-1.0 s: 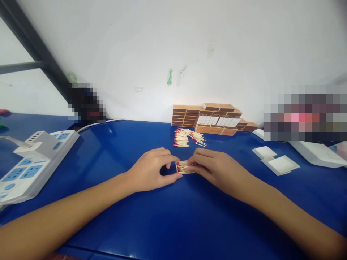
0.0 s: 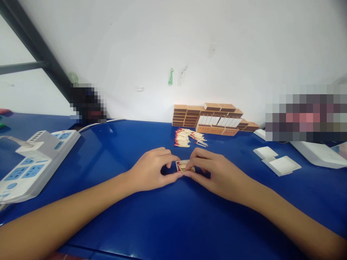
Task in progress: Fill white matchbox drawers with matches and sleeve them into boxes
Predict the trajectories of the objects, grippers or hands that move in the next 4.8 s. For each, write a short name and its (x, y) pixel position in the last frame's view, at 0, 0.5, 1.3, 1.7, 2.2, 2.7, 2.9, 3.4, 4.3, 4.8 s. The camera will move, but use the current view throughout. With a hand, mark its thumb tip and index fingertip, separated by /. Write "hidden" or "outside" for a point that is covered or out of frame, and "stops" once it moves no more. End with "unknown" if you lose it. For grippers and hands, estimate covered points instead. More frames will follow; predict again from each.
left hand: (182, 174)/(183, 164) (183, 174)/(182, 165) (186, 181)/(183, 170) (185, 174)/(183, 161) (181, 173)/(182, 163) (183, 175)/(183, 165) stops
right hand: (188, 171)/(187, 173) (190, 168)/(189, 171) (188, 171)/(188, 176) (197, 157)/(195, 160) (205, 145)/(207, 143) (203, 143)/(204, 143) (202, 143)/(204, 143) (202, 144)/(203, 144) (202, 147)/(208, 149) (201, 147)/(204, 148)

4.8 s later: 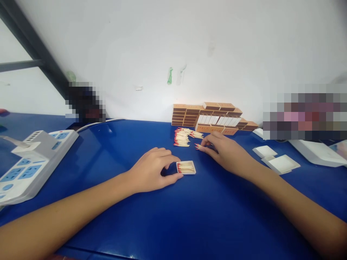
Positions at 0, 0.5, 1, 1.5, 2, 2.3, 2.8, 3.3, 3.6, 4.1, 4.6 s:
small bunch of matches: (199, 147) (198, 148) (197, 150) (198, 150) (198, 150) (196, 152) (184, 166) stops
right hand: (200, 146)/(203, 147) (198, 147)/(203, 149) (199, 149)/(203, 151) (200, 149)/(203, 152) (200, 148)/(204, 152) (198, 151)/(203, 154) (188, 164)/(190, 166) (185, 172)/(190, 167) (187, 170)/(190, 171) (190, 168)/(190, 171) (192, 167)/(191, 173)

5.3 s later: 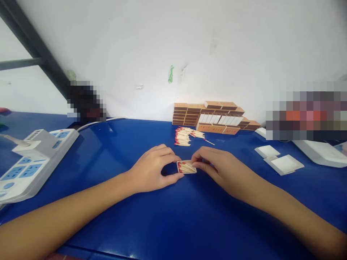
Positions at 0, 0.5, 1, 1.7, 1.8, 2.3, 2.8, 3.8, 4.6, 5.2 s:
right hand: (195, 162)/(194, 167) (192, 167)/(191, 168) (193, 167)/(190, 170) (192, 166)/(193, 169) (192, 167)/(190, 169) (191, 168)/(192, 170) (190, 169)/(188, 171) (189, 169)/(185, 172) (193, 158)/(195, 161) (198, 147)/(196, 145)

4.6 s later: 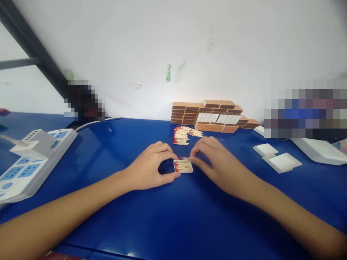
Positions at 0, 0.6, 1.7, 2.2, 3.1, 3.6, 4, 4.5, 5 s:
small bunch of matches: hidden (197, 134) (199, 138) (198, 141) (182, 163) (184, 163) (183, 164) stops
right hand: (191, 156)/(193, 159) (196, 145)/(194, 143) (200, 136)/(203, 140) (199, 145)/(201, 141) (187, 162)/(188, 164) (191, 162)/(196, 167) (189, 167)/(191, 168) (186, 165)/(188, 168) (185, 165)/(190, 166)

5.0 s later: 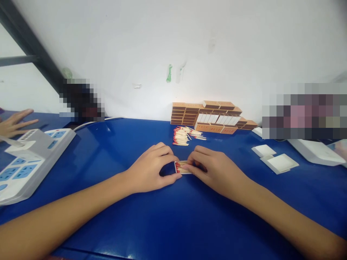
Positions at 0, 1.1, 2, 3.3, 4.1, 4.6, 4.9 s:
white matchbox drawer: (183, 168) (184, 162) (182, 163) (182, 164) (180, 161) (179, 152) (176, 147)
brown matchbox sleeve: hidden hidden hidden hidden (245, 120) (259, 108) (217, 123)
red-tipped match: hidden (179, 148) (183, 152) (182, 159) hidden hidden hidden
left hand: (182, 175)/(181, 165) (182, 171)/(179, 163) (180, 171)/(179, 161) (180, 171)/(181, 162) (178, 169)/(178, 159) (177, 160)/(176, 151) (174, 155)/(173, 146)
right hand: (186, 166)/(190, 167) (204, 144)/(212, 152) (189, 149)/(191, 152) (187, 160)/(186, 162) (246, 117)/(247, 119) (261, 109)/(266, 113) (228, 118)/(228, 130)

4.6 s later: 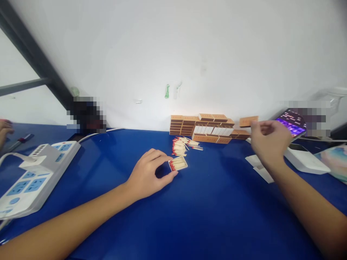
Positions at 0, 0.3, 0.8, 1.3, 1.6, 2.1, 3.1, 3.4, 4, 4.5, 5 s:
white matchbox drawer: (252, 160) (252, 160) (252, 160) (252, 160) (252, 160) (252, 160) (252, 160) (252, 160) (229, 153) (181, 177) (181, 175)
brown matchbox sleeve: (249, 121) (211, 138) (190, 155) (188, 159) (177, 174) (176, 133) (190, 115) stops
left hand: (176, 172)/(175, 163) (174, 167)/(172, 159) (175, 169)/(174, 157) (177, 175)/(176, 159) (180, 193)/(179, 161) (173, 141)/(169, 130) (187, 119)/(184, 117) (187, 132)/(184, 123) (172, 169)/(170, 164) (182, 184)/(180, 172) (178, 183)/(177, 172)
right hand: (251, 122)/(255, 126) (220, 135)/(221, 144) (197, 152)/(197, 158) (194, 157)/(190, 153) (185, 171)/(173, 163) (197, 158)/(194, 148) (209, 146)/(212, 152) (248, 134)/(257, 139) (223, 151)/(230, 158) (194, 151)/(196, 153) (198, 148)/(201, 152)

